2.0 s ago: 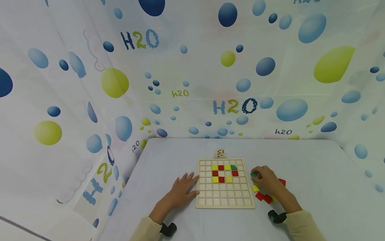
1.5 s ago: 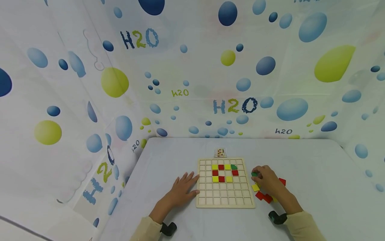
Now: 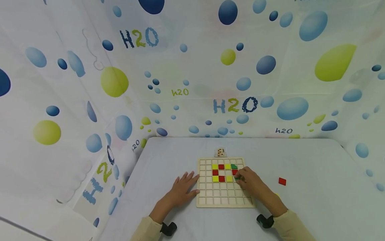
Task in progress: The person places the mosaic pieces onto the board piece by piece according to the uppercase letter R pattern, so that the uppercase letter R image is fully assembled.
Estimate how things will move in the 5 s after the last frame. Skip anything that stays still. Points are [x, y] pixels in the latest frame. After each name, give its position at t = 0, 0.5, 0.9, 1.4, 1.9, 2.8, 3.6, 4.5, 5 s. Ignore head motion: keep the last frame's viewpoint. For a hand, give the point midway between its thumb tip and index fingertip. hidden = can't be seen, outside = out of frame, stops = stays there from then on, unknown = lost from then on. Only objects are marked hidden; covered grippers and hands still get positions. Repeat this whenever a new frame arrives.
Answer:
red square mosaic tile: [282, 181] [282, 181] [282, 181] [281, 178] [266, 174] [230, 177] [215, 186] stops
right hand: [231, 181] [231, 181] [248, 176] [274, 179] [259, 175] [223, 177] [210, 188] [256, 181] [250, 179]

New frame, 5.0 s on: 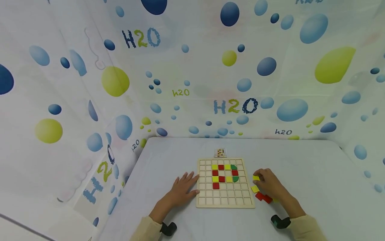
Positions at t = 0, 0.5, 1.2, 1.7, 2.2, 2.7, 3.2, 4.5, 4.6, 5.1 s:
yellow square mosaic tile: [256, 178] [247, 177] [223, 186] stops
yellow square mosaic tile: [255, 189] [255, 189] [255, 189] [255, 189] [258, 186] [261, 183] [262, 180] [220, 189] [218, 191] [216, 194]
right hand: [249, 179] [240, 179] [217, 188] [223, 187] [249, 186] [253, 184] [255, 182] [213, 190] [211, 193] [211, 195]

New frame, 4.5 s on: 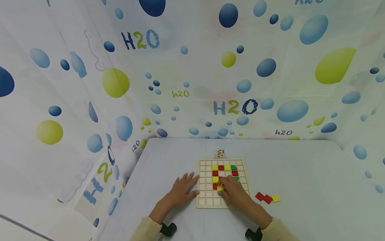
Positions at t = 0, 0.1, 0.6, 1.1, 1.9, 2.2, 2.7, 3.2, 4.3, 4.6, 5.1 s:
red square mosaic tile: [260, 196] [260, 196] [260, 196] [261, 193] [262, 188] [257, 184] [235, 190] [231, 193] stops
red square mosaic tile: [268, 199] [268, 199] [268, 199] [268, 199] [268, 199] [268, 199] [268, 199] [268, 199] [269, 198] [266, 192] [263, 189]
right hand: [213, 190] [211, 193] [211, 196] [227, 195] [256, 189] [250, 185] [229, 192] [224, 196] [258, 199] [258, 195] [256, 191]

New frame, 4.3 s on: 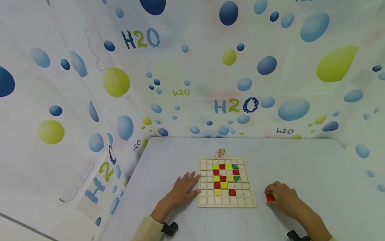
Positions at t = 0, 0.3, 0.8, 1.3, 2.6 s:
red square mosaic tile: [270, 197] [267, 191] [264, 189] [252, 183] [218, 200]
right hand: [259, 198] [259, 194] [257, 190] [245, 185] [212, 202]

